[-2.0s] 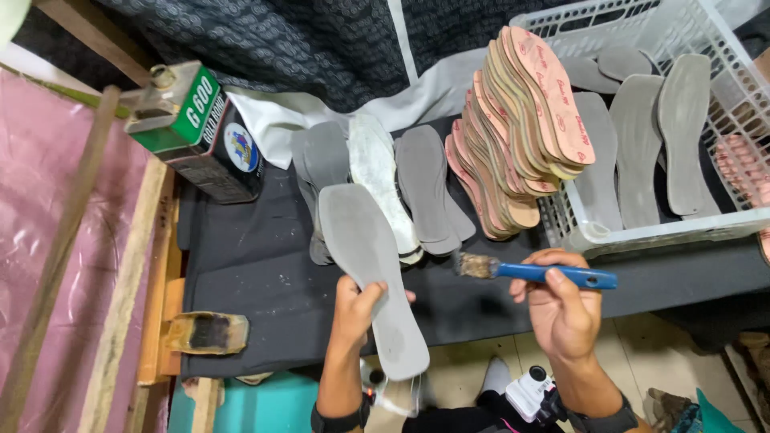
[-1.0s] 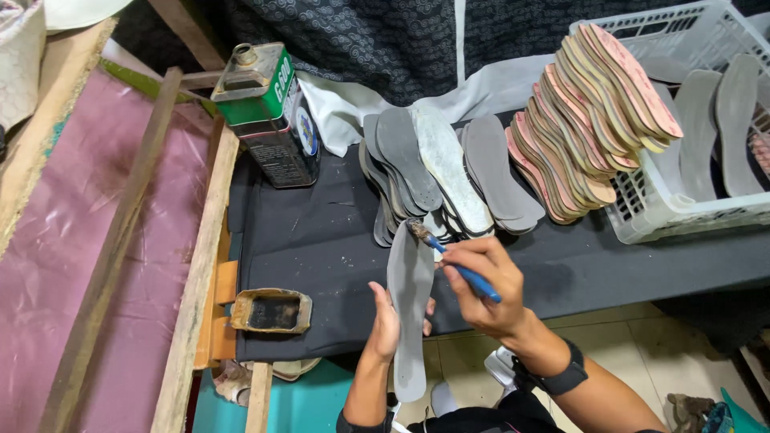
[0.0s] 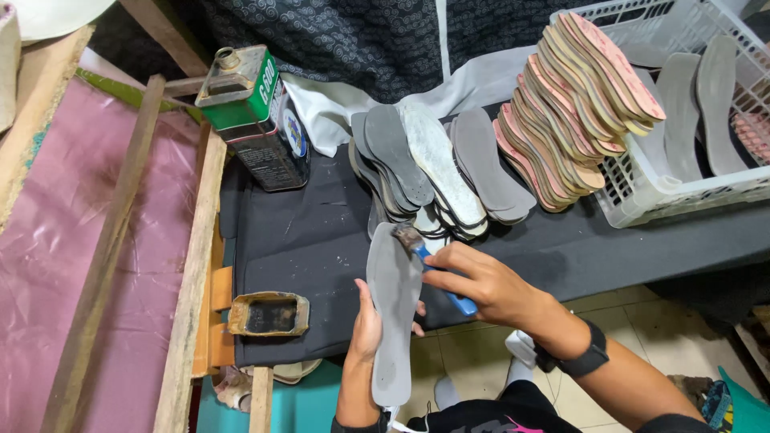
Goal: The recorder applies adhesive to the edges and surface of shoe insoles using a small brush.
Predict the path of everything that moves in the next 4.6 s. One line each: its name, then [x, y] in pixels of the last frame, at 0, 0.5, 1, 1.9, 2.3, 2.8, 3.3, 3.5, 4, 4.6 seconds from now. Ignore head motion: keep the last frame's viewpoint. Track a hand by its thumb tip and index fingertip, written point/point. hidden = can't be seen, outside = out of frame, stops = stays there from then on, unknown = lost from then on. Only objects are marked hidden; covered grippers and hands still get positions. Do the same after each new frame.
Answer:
blue-handled glue brush: [434, 267] [461, 272] [445, 329] [451, 318] [473, 302] [496, 301] [479, 316] [462, 322] [453, 331] [449, 355]
gray insole: [393, 312] [392, 311] [392, 302] [401, 311] [415, 317] [434, 323] [438, 323] [435, 325] [422, 316] [414, 301]
left hand: [354, 281]/[409, 275] [354, 276]/[410, 266] [353, 271]/[403, 255] [359, 279]/[411, 260] [379, 279]/[429, 266] [400, 282]/[444, 271] [404, 286]/[452, 281] [406, 285]/[445, 282] [393, 286]/[438, 277] [381, 269]/[439, 266]
right hand: [447, 296]/[425, 280] [458, 288]/[453, 278] [445, 344]/[436, 334] [467, 337]/[446, 320] [469, 314]/[464, 304] [487, 315]/[482, 306] [471, 333]/[470, 322] [467, 337]/[457, 322] [461, 342]/[450, 331] [453, 368]/[444, 356]

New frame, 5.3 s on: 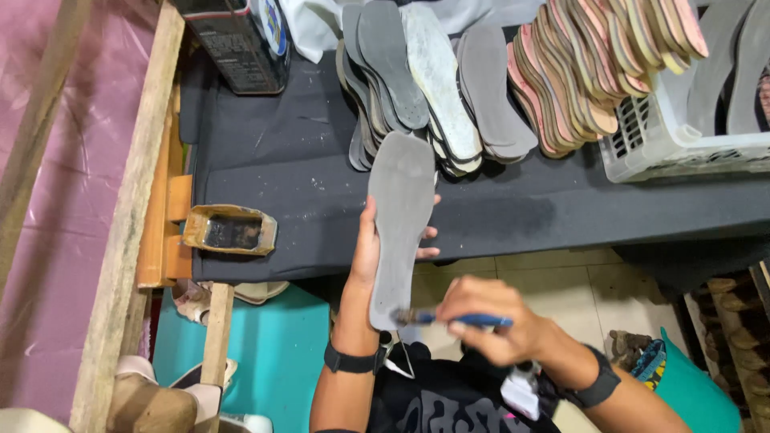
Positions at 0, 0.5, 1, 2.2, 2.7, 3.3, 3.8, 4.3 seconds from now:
blue-handled glue brush: [451, 319] [520, 350] [582, 398] [648, 330] [638, 345] [638, 377] [628, 367] [583, 330]
gray insole: [398, 229] [442, 233] [475, 246] [551, 244] [542, 240] [526, 246] [511, 249] [478, 265]
left hand: [364, 198]/[419, 189] [409, 201]/[461, 188] [441, 225]/[492, 200] [529, 215]/[568, 206] [522, 211]/[558, 201] [505, 218]/[540, 204] [485, 222]/[526, 206] [446, 241]/[489, 222]
right hand: [449, 336]/[443, 330] [518, 364]/[515, 356] [575, 407]/[575, 401] [644, 330]/[646, 323] [632, 352]/[637, 341] [642, 391]/[636, 381] [626, 374]/[624, 365] [584, 346]/[578, 342]

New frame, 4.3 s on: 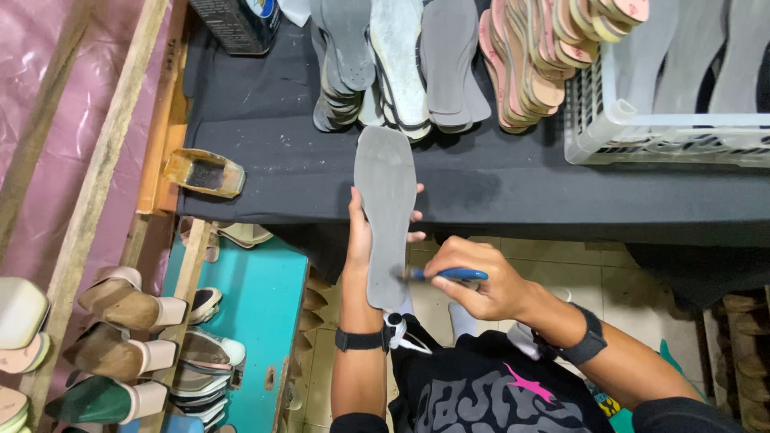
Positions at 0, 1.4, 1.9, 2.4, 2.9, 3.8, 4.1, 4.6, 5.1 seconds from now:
blue-handled glue brush: [440, 274] [317, 166] [316, 159] [333, 188] [316, 156] [270, 159] [248, 159] [266, 153] [287, 162]
gray insole: [386, 216] [317, 213] [311, 201] [320, 207] [314, 215] [285, 216] [296, 217] [291, 200] [302, 187]
left hand: [353, 188]/[405, 178] [290, 185]/[339, 189] [285, 166]/[336, 176] [299, 167]/[349, 186] [293, 176]/[340, 189] [260, 183]/[307, 190] [274, 183]/[320, 193] [245, 173]/[310, 182] [269, 154]/[324, 149]
right hand: [439, 289]/[432, 283] [331, 187]/[325, 177] [338, 173]/[333, 161] [349, 196]/[346, 189] [324, 171]/[321, 163] [279, 172]/[277, 167] [267, 166]/[264, 154] [284, 165]/[281, 153] [304, 180]/[299, 172]

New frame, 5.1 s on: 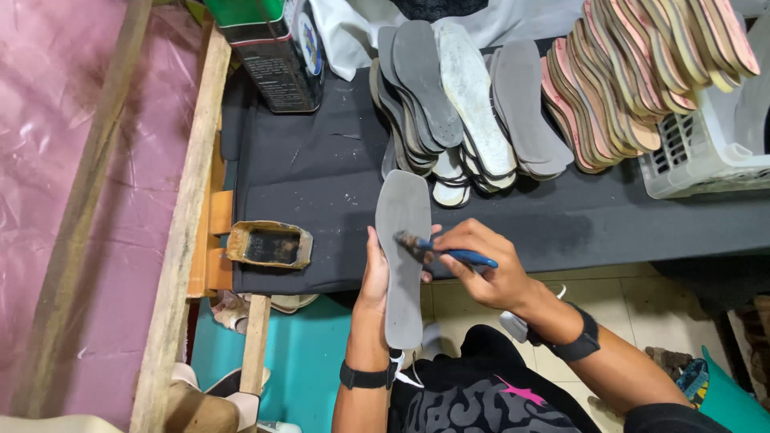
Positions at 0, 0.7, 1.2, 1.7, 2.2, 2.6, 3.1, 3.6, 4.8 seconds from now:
blue-handled glue brush: [445, 251] [521, 252] [605, 241] [610, 307] [452, 253] [293, 245] [271, 251] [261, 232] hidden
gray insole: [403, 257] [450, 235] [481, 235] [447, 250] [327, 315] [282, 333] [268, 329] [305, 307] outside
left hand: [366, 225]/[421, 214] [420, 205]/[467, 195] [451, 206]/[503, 193] [413, 229]/[458, 208] [275, 310]/[317, 264] [227, 324]/[275, 287] [219, 311]/[266, 281] [259, 279]/[315, 257] outside
right hand: [443, 262]/[439, 254] [505, 260]/[503, 249] [574, 262]/[573, 248] [587, 328]/[578, 323] [470, 244]/[451, 241] [306, 258]/[292, 246] [305, 276]/[265, 262] [363, 275]/[329, 253] outside

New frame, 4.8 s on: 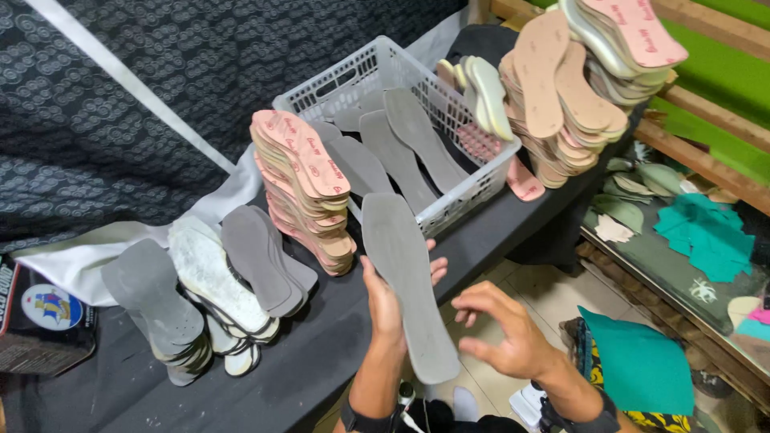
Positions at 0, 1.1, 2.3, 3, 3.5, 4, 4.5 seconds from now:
gray insole: [408, 283] [322, 79] [311, 132] stops
left hand: [365, 257]/[417, 236] [321, 195]/[340, 180] [319, 196]/[337, 190] [332, 198]/[350, 193] [323, 212]/[340, 205] [226, 317]/[241, 304] [216, 355]/[228, 341]
right hand: [464, 333]/[462, 299] [333, 68]/[326, 57] [326, 127]/[322, 125] [335, 139]/[338, 142] [331, 90]/[315, 85] [349, 175]/[327, 160] [236, 298]/[236, 289]

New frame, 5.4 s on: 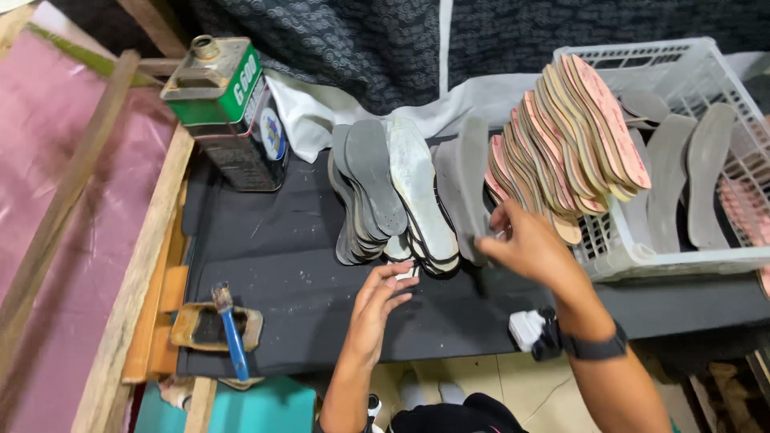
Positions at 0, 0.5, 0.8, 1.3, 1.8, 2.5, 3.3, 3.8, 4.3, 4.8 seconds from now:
blue-handled glue brush: [231, 332] [231, 332] [231, 332] [209, 317] [222, 310] [212, 316] [252, 304] [268, 315] [268, 374] [406, 391]
gray insole: [475, 186] [351, 333] [294, 394] [234, 408] [235, 396] [232, 404] [236, 400] [253, 397] [284, 399] [355, 387]
left hand: [393, 279]/[408, 271] [349, 337]/[348, 311] [248, 404]/[272, 368] [167, 425]/[199, 392] [172, 401]/[198, 373] [168, 406]/[195, 378] [142, 417]/[197, 370] [170, 408]/[221, 371] [215, 392]/[269, 368] [316, 369]/[366, 355]
right hand: [484, 241]/[502, 221] [404, 406]/[400, 367] [333, 415]/[334, 391] [233, 355]/[182, 351] [227, 331]/[193, 329] [202, 329]/[192, 323] [242, 311]/[245, 298] [255, 329]/[258, 320] [264, 399]/[247, 396] [416, 419]/[401, 409]

